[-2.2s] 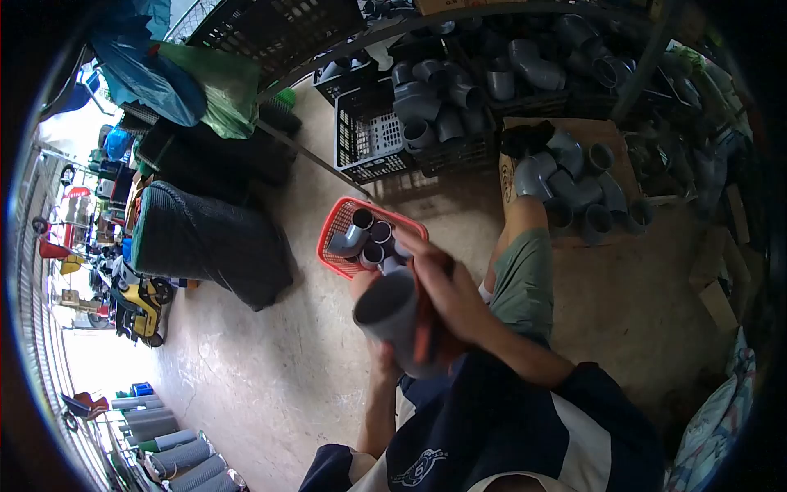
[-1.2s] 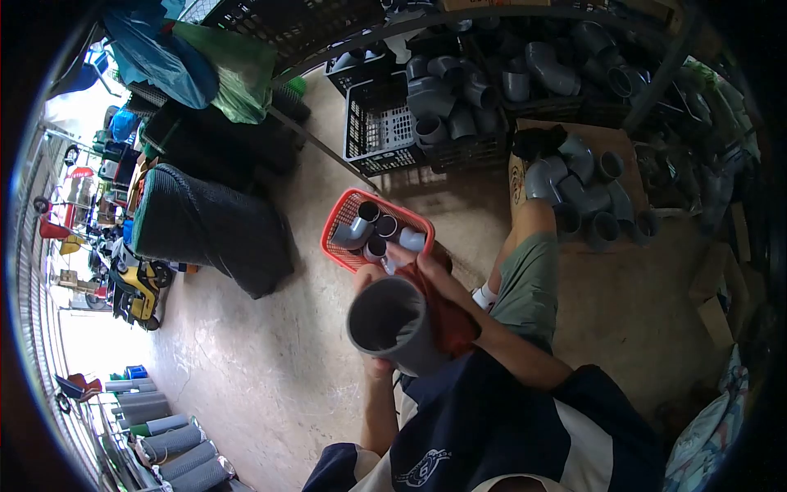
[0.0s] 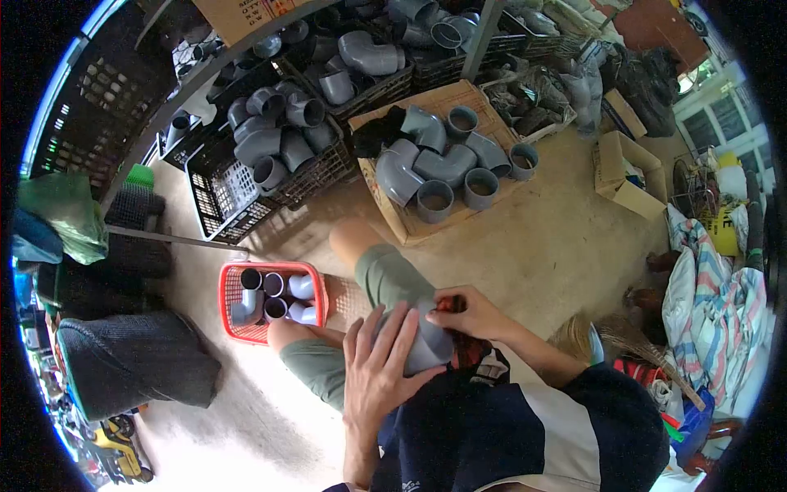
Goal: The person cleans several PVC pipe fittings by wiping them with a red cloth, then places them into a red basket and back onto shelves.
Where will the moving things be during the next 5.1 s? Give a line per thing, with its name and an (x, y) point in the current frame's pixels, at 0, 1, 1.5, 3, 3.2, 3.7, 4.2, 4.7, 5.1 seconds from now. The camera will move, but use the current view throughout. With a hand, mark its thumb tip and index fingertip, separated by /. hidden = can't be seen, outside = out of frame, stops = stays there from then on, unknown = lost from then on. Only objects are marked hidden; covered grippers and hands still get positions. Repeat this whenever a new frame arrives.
red cloth: (465, 338) (404, 139) (364, 235) (324, 401) (341, 416) (328, 361) (336, 349) (342, 351) (351, 351)
gray PVC elbow fitting: (416, 337) (386, 114) stops
left hand: (434, 366)/(417, 319) (354, 385)/(339, 371) (331, 360)/(317, 344) (304, 418)/(298, 409) (294, 412)/(288, 403) (287, 361)/(288, 345) (313, 362)/(315, 350) (339, 349)/(317, 342) (329, 368)/(317, 351)
right hand: (432, 316)/(437, 314) (399, 111)/(415, 114) (372, 216)/(358, 198) (347, 396)/(352, 384) (346, 397)/(357, 388) (342, 335)/(325, 340) (356, 354)/(333, 331) (354, 369)/(328, 340) (361, 332)/(348, 324)

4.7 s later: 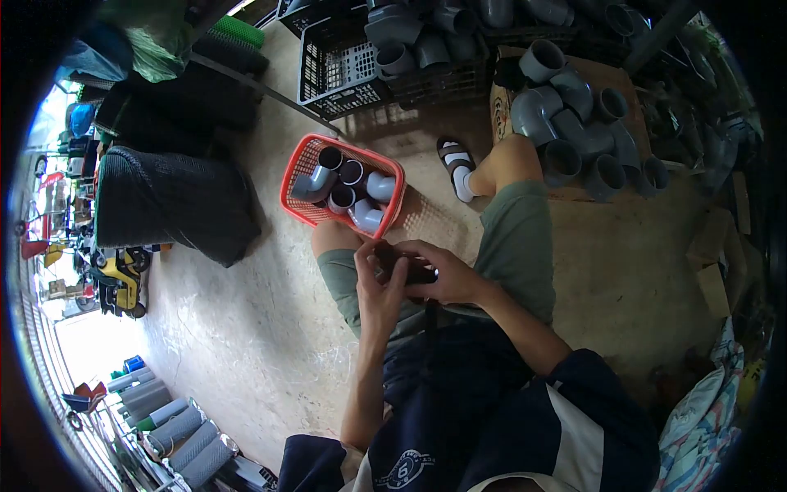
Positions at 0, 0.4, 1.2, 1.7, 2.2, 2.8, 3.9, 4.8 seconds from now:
red cloth: (403, 266) (412, 270) (376, 224) (382, 226) (391, 230) (392, 229) (391, 216) (387, 230)
left hand: (402, 262)/(379, 243) (377, 277)/(374, 254) (299, 238)/(319, 241) (333, 247)/(332, 229) (335, 234)/(337, 219) (347, 252)/(322, 230) (328, 219)/(335, 211) (371, 224)/(375, 211)
right hand: (406, 292)/(394, 246) (434, 255)/(423, 239) (417, 183)/(399, 177) (416, 202)/(399, 188) (424, 194)/(416, 175) (425, 206)/(405, 183) (433, 180)/(418, 165) (387, 205)/(374, 213)

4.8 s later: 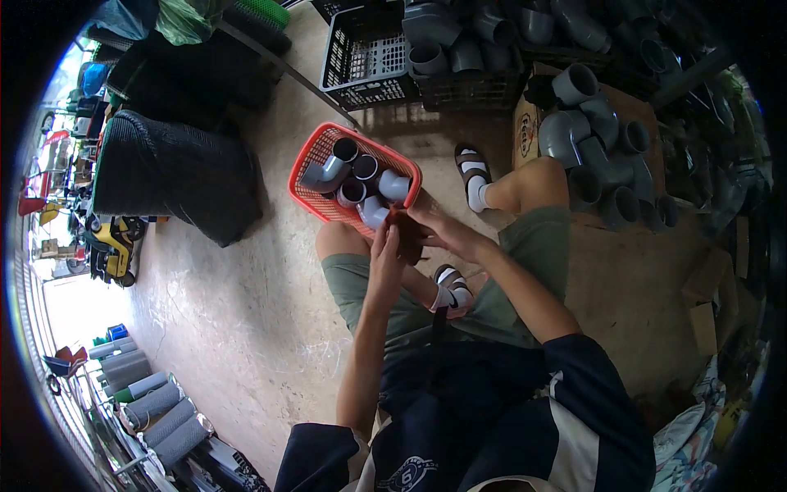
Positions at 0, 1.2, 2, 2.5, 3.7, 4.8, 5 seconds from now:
left hand: (391, 227)/(395, 214) (389, 243)/(384, 228) (397, 258)/(397, 243) (380, 248)/(376, 238) (416, 272)/(410, 239) (399, 252)/(383, 256) (389, 250)/(372, 251)
right hand: (412, 211)/(395, 217) (414, 236)/(412, 240) (410, 226)/(407, 233) (407, 229)/(402, 226) (412, 205)/(404, 226) (404, 214)/(396, 233) (403, 213)/(396, 233)

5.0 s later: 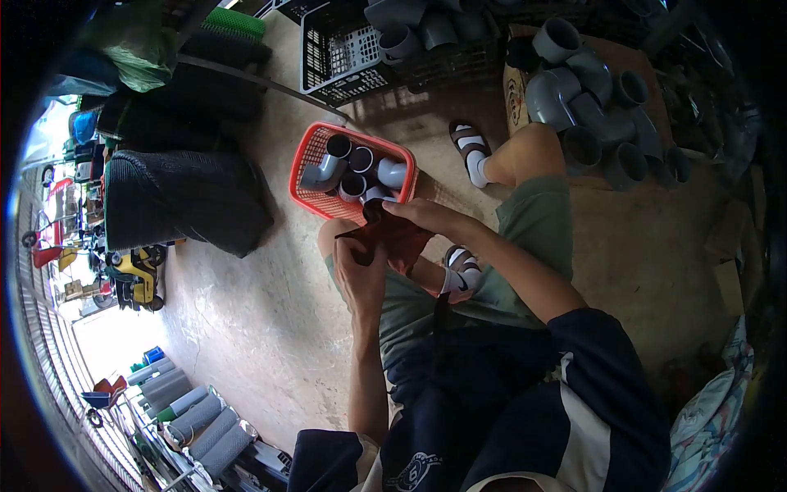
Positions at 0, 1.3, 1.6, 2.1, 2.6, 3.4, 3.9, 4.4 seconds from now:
red cloth: (391, 239) (378, 211) (374, 209) (393, 201) (423, 153) (422, 151) (389, 232) (382, 328)
gray PVC elbow fitting: (352, 186) (352, 186) (352, 186) (352, 186) (351, 184) (323, 168) (359, 282) (343, 296)
left hand: (377, 244)/(360, 249) (369, 234)/(365, 219) (375, 240)/(355, 209) (382, 238)/(372, 212) (374, 193)/(363, 191) (311, 185)/(309, 182) (312, 303)/(303, 267) (320, 315)/(314, 260)
right hand: (385, 206)/(385, 225) (386, 221)/(380, 197) (386, 216)/(379, 194) (396, 179)/(388, 190) (437, 129)/(430, 142) (438, 125)/(427, 135) (393, 243)/(383, 246) (392, 361)/(370, 303)

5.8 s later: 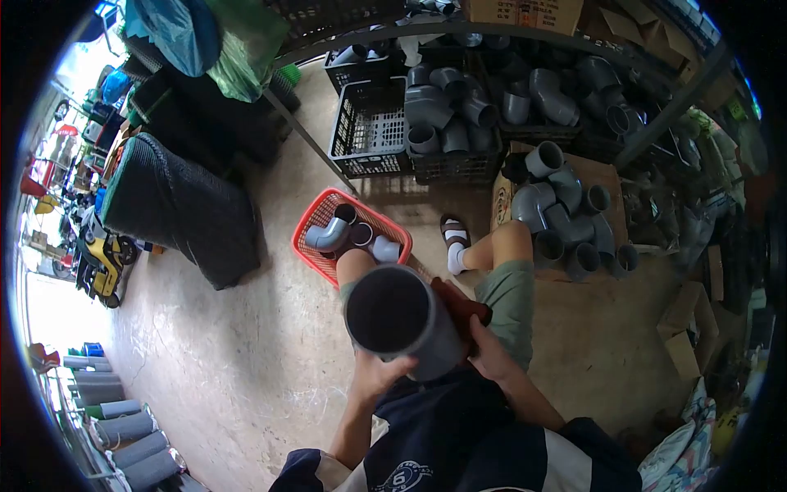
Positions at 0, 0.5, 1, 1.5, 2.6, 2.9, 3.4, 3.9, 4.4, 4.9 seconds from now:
red cloth: (460, 310) (427, 339) (431, 337) (426, 299) (439, 292) (433, 292) (412, 283) (433, 317) (452, 320) (456, 328)
gray PVC elbow fitting: (406, 322) (389, 320) (365, 320) (394, 336) (397, 335) (400, 331) (402, 343) (400, 338) (384, 312) (397, 325)
left hand: (418, 366)/(387, 311) (398, 338)/(379, 304) (340, 337)/(354, 313) (385, 348)/(375, 316) (382, 356)/(373, 310) (378, 347)/(375, 307) (387, 346)/(369, 296) (355, 340)/(380, 305) (344, 331)/(357, 289) (383, 342)/(357, 285)
right hand: (462, 321)/(441, 314) (424, 359)/(419, 312) (429, 355)/(420, 320) (417, 318)/(405, 274) (428, 302)/(416, 264) (427, 307)/(415, 269) (405, 299)/(391, 258) (430, 329)/(413, 284) (450, 331)/(433, 310) (449, 340)/(446, 299)

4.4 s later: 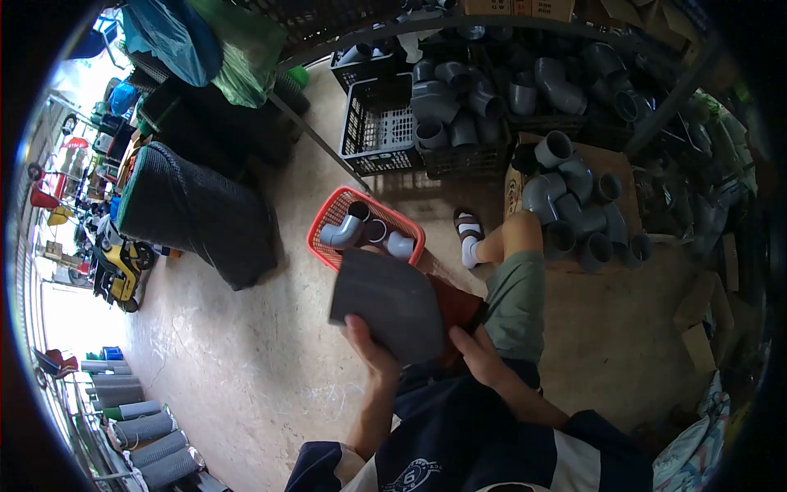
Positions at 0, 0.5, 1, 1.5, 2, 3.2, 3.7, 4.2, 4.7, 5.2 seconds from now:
red cloth: (457, 312) (460, 320) (440, 304) (453, 299) (443, 327) (477, 277) (475, 289) (445, 318) (441, 345) (452, 320)
gray PVC elbow fitting: (390, 305) (401, 317) (390, 323) (405, 336) (384, 291) (430, 295) (432, 322) (379, 295) (386, 285) (371, 292)
left hand: (350, 324)/(365, 284) (384, 334)/(363, 280) (370, 340)/(358, 275) (381, 374)/(354, 281) (372, 319)/(348, 266) (448, 334)/(377, 273) (406, 349)/(395, 281) (373, 322)/(374, 280) (382, 309)/(379, 272) (343, 325)/(355, 276)
right hand: (455, 324)/(439, 303) (453, 332)/(450, 291) (431, 322)/(421, 277) (443, 292)/(421, 278) (432, 350)/(441, 293) (470, 287)/(449, 284) (480, 272)/(445, 290) (441, 319)/(430, 321) (438, 352)/(438, 295) (457, 317)/(436, 311)

